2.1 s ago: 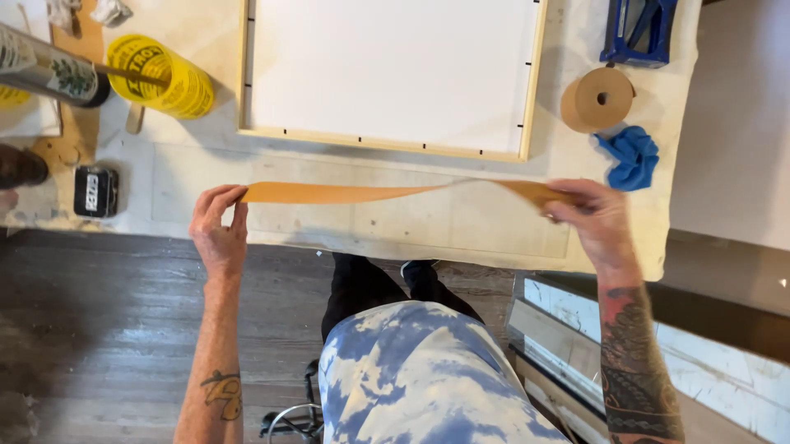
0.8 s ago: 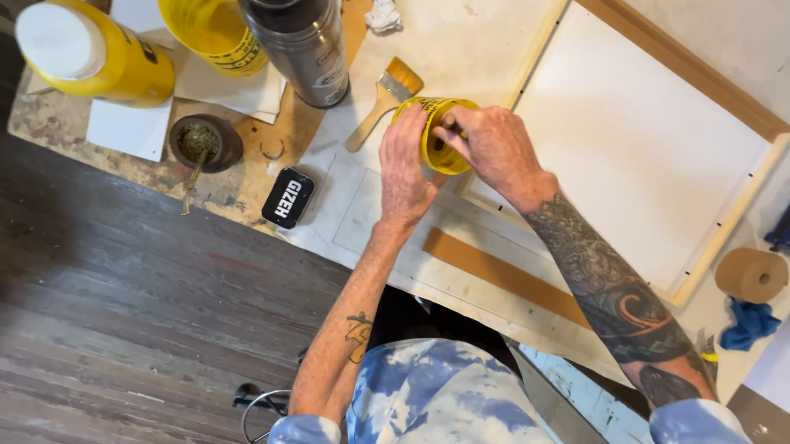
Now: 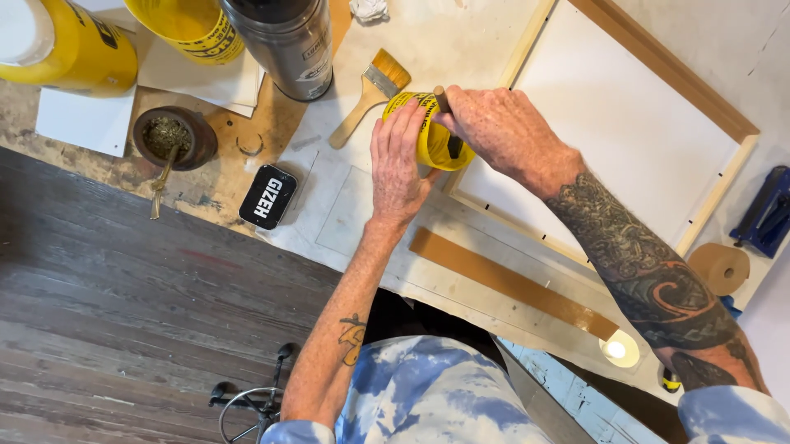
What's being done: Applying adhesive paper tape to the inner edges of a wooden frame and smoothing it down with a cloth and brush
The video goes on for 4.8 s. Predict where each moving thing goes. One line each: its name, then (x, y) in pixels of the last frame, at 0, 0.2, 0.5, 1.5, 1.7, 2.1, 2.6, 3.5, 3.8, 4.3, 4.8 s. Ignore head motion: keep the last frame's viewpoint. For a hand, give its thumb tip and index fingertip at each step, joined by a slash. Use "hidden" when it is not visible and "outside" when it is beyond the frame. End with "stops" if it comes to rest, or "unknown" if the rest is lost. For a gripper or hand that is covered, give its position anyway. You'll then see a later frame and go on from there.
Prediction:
brown paper tape strip: (513, 285) (513, 285) (513, 285) (524, 287) (524, 286) (522, 283) (530, 288) (523, 290) stops
black foam brush with wooden handle: (448, 121) (448, 121) (449, 121) (499, 279) (485, 273) (480, 266) (519, 288) (615, 341) (652, 364) (490, 276) (623, 343)
yellow plastic cup with black print: (430, 130) (428, 130) (428, 129) (394, 131) stops
left hand: (442, 165)/(420, 111) (442, 162)/(417, 113) (445, 161)/(412, 113) (427, 244)/(432, 243) (426, 246)/(431, 244) (424, 245)/(428, 243) (425, 247)/(432, 243) (430, 246)/(434, 247) (426, 246)/(431, 248) (424, 247)/(434, 244) (430, 244)/(434, 245)
right hand: (440, 121)/(462, 112) (438, 122)/(460, 111) (440, 118)/(460, 109) (500, 277)/(491, 268) (489, 273)/(479, 264) (481, 271)/(474, 262) (519, 287)/(513, 279) (617, 339)/(610, 334) (653, 362)/(647, 358) (491, 282)/(490, 274) (623, 340)/(616, 336)

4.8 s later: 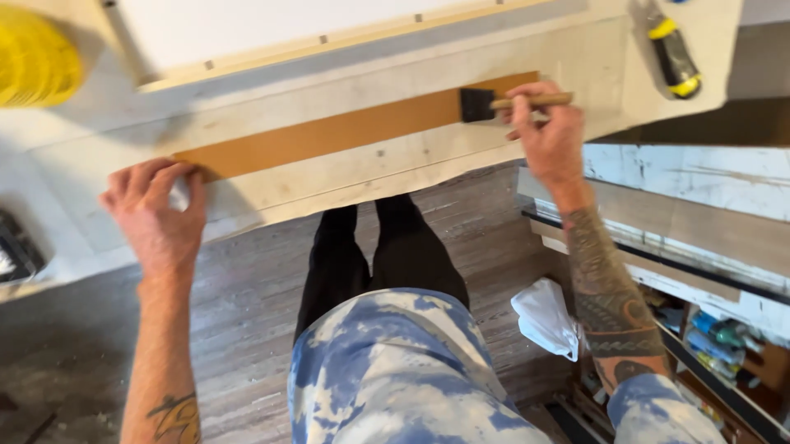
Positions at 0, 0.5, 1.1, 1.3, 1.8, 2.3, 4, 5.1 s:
brown paper tape strip: (360, 127) (364, 130) (362, 129) (365, 130) (324, 133) (324, 135) (316, 135) (391, 113)
black foam brush with wooden handle: (512, 102) (486, 108) (585, 82) (603, 71) (290, 152) (174, 181) outside outside
left hand: (193, 170)/(193, 169) (196, 170)/(197, 168) (196, 174)/(194, 170) (201, 182)/(207, 170) (421, 162)/(377, 129) (404, 155)/(355, 133) (372, 131)/(367, 118) (375, 142)/(371, 112)
right hand: (515, 98)/(509, 98) (501, 99)/(494, 101) (591, 76)/(583, 77) (599, 62)/(578, 68) (273, 166)/(286, 147) (155, 203)/(162, 186) outside (537, 81)/(540, 61)

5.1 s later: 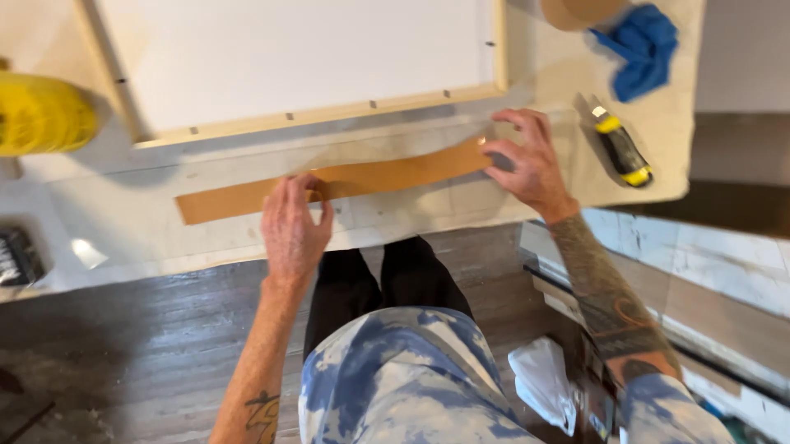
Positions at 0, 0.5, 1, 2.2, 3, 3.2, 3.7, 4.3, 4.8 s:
brown paper tape strip: (339, 181) (348, 185) (351, 169) (316, 118) (316, 115) (316, 118) (323, 116) (333, 118) (332, 115)
left hand: (324, 205)/(316, 181) (277, 190)/(251, 181) (180, 212)/(159, 194) (135, 149)/(116, 126) (132, 147)/(120, 123) (129, 150)/(116, 126) (127, 149)/(117, 125) (136, 150)/(110, 135) (134, 153)/(113, 133)
right hand: (484, 163)/(482, 148) (504, 169)/(509, 160) (551, 111)/(557, 97) (492, 90)/(496, 92) (495, 96)/(501, 93) stops

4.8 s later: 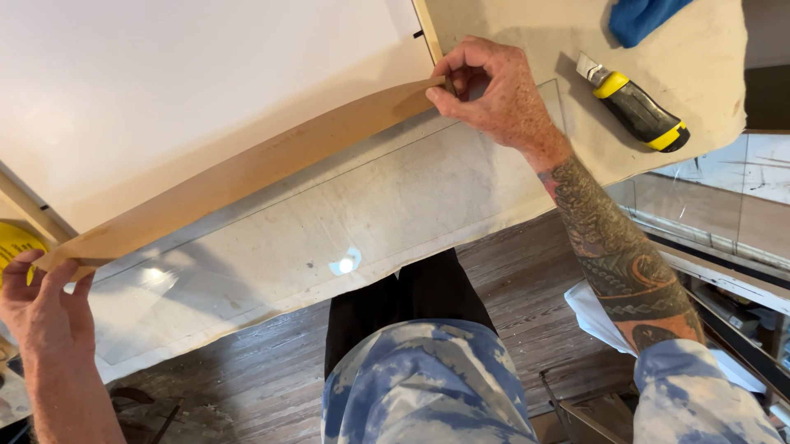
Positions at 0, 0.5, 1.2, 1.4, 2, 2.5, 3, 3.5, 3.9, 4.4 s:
brown paper tape strip: (244, 173) (255, 165) (260, 163) (251, 172) (246, 169) (241, 161) (242, 159) (243, 163) (240, 166) (211, 180)
left hand: (73, 264)/(39, 257) (72, 262)/(40, 253) (73, 258)/(44, 249) (72, 259)/(43, 251) (88, 250)/(49, 248) (75, 252)/(38, 248) (69, 258)/(28, 250) (85, 254)/(37, 247) (91, 254)/(49, 245) (83, 254)/(64, 253)
right hand: (434, 91)/(437, 84) (435, 91)/(454, 38) (447, 90)/(473, 41) (469, 79)/(484, 45) (443, 91)/(470, 56) (475, 68)/(483, 46) (481, 66)/(479, 57) (477, 74)/(491, 56) (471, 78)/(484, 57) (431, 99)/(438, 109)

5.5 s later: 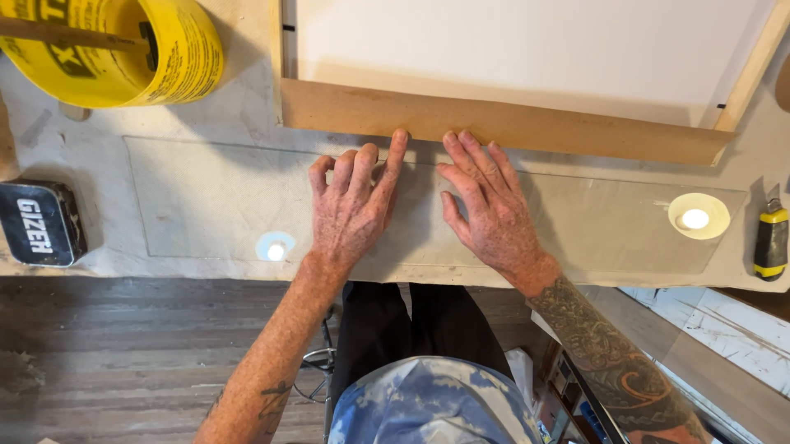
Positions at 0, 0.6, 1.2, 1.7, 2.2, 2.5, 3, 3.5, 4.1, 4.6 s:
brown paper tape strip: (500, 125) (506, 129) (508, 129) (508, 130) (513, 131) (508, 131) (509, 132) (517, 135) (592, 173) (592, 173)
left hand: (383, 170)/(400, 136) (394, 179)/(412, 136) (434, 187)/(460, 144) (503, 191)/(537, 147) (587, 203)/(631, 159) (661, 204)/(712, 161) (463, 194)/(490, 145) (283, 183)/(248, 131) outside outside/(479, 325)
right hand: (444, 189)/(437, 166) (441, 186)/(428, 161) (478, 201)/(473, 170) (554, 206)/(566, 173) (647, 208)/(677, 179) (669, 211)/(709, 180) (668, 214)/(724, 172) (665, 223)/(723, 179) outside/(559, 397) (477, 369)/(487, 247)

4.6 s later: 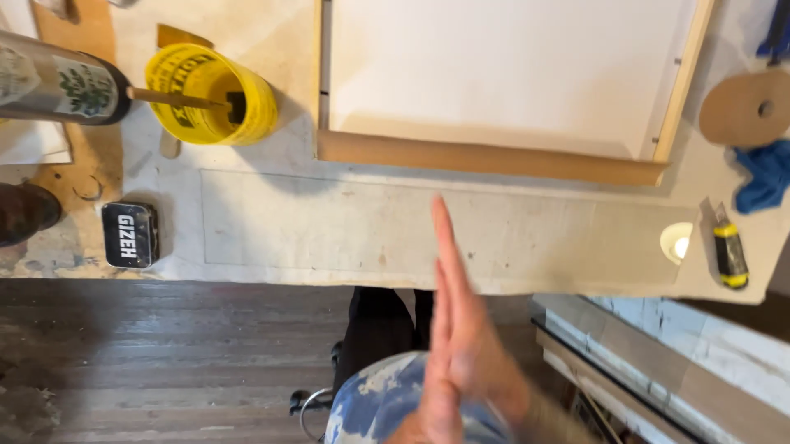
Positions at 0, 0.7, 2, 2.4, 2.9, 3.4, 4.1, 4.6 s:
brown paper tape strip: (491, 158) (466, 149) (447, 145) (454, 148) (472, 150) (486, 157) (484, 164) (482, 164)
left hand: (430, 375)/(444, 277) (318, 164)/(309, 159) (303, 154)/(299, 150) (307, 157)/(301, 147) (308, 155)/(313, 149) (309, 158)/(325, 151) (333, 167)/(335, 159) (335, 162)/(337, 156)
right hand: (435, 287)/(440, 210) (418, 165)/(418, 161) (336, 155)/(334, 153) (314, 153)/(311, 150) (406, 161)/(405, 161) (523, 176)/(531, 167) (631, 196)/(645, 183) (580, 192)/(588, 175)

